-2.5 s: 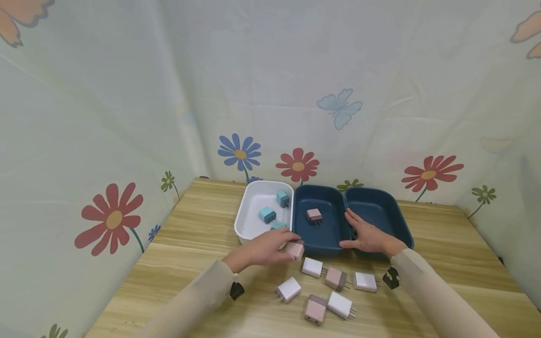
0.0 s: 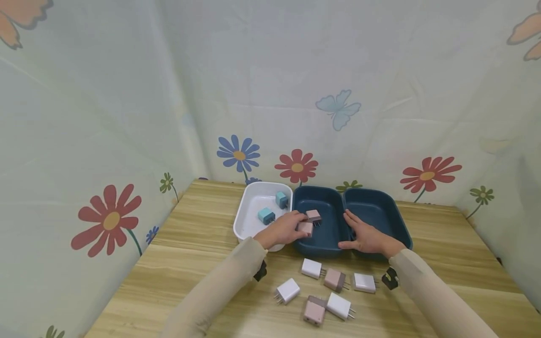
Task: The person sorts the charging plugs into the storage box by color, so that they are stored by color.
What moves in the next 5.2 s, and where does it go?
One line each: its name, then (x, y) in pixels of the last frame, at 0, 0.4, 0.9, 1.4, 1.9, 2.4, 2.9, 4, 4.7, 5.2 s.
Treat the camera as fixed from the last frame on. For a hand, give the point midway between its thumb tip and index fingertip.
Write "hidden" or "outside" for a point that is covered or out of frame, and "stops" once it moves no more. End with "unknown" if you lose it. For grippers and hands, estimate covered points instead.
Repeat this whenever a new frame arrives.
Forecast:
pink charging plug: (314, 311) (314, 311) (314, 311) (314, 311) (314, 311) (316, 313) (316, 314) (318, 287) (314, 268) (314, 262)
left hand: (302, 225) (303, 224) (299, 225) (306, 263) (312, 302) (312, 309) (312, 310) (316, 283) (313, 264) (311, 258)

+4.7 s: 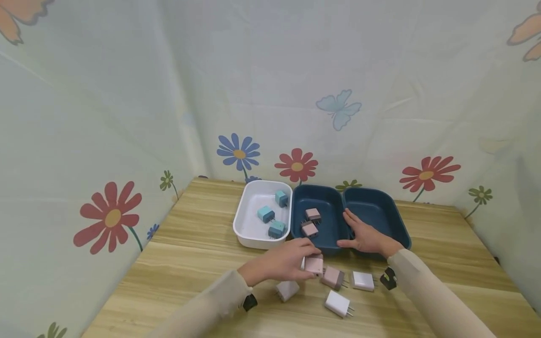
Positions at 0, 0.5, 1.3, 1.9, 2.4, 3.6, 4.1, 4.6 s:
pink charging plug: (314, 266) (313, 260) (311, 237) (312, 231) (316, 233) (321, 235) (322, 243) (322, 241)
left hand: (312, 262) (311, 257) (309, 234) (310, 227) (313, 229) (318, 232) (318, 231) (309, 238)

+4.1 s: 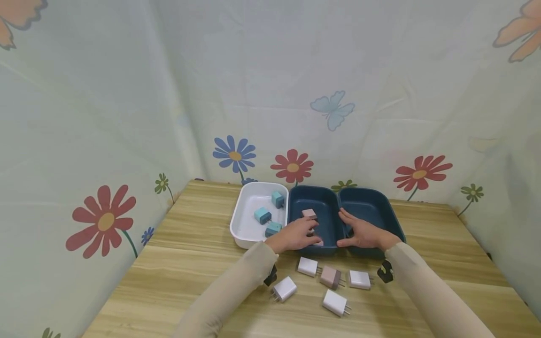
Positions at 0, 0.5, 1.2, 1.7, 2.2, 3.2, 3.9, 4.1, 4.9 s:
pink charging plug: (330, 277) (330, 277) (330, 277) (332, 278) (331, 277) (322, 271) (312, 234) (312, 226) (316, 220)
left hand: (314, 231) (305, 238) (316, 268) (326, 274) (326, 274) (319, 269) (308, 232) (308, 224) (312, 220)

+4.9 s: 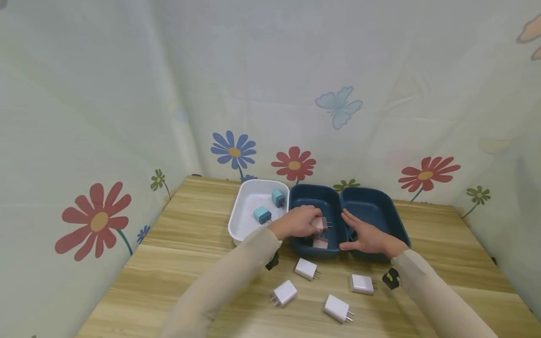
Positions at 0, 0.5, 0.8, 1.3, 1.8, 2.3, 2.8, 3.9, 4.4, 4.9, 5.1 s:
left hand: (315, 223) (317, 225) (316, 225) (319, 224) (304, 223) (296, 241) (293, 259) (283, 289) (282, 290) (282, 288) (287, 285)

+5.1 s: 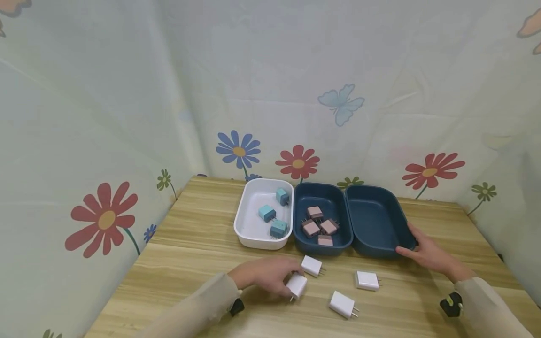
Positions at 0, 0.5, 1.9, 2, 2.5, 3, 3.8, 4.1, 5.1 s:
white charging plug: (297, 284) (314, 272) (352, 233) (354, 230) (359, 230) (361, 226) (363, 225) (363, 225) (360, 229)
left hand: (292, 282) (309, 270) (347, 231) (348, 229) (354, 228) (356, 225) (357, 224) (357, 223) (323, 242)

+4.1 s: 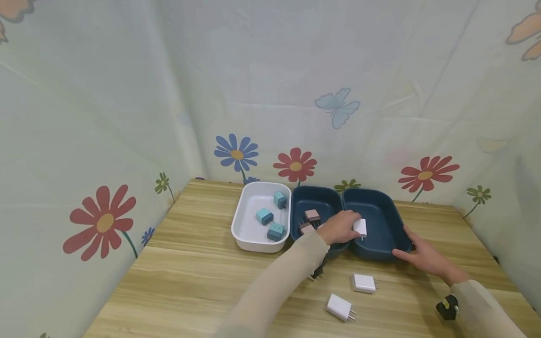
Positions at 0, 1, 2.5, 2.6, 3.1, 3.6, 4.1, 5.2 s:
white charging plug: (309, 269) (309, 269) (311, 269) (310, 269) (310, 270) (310, 271) (311, 272) (321, 272)
left hand: (354, 226) (321, 245) (305, 267) (306, 267) (305, 267) (305, 268) (305, 270) (316, 270)

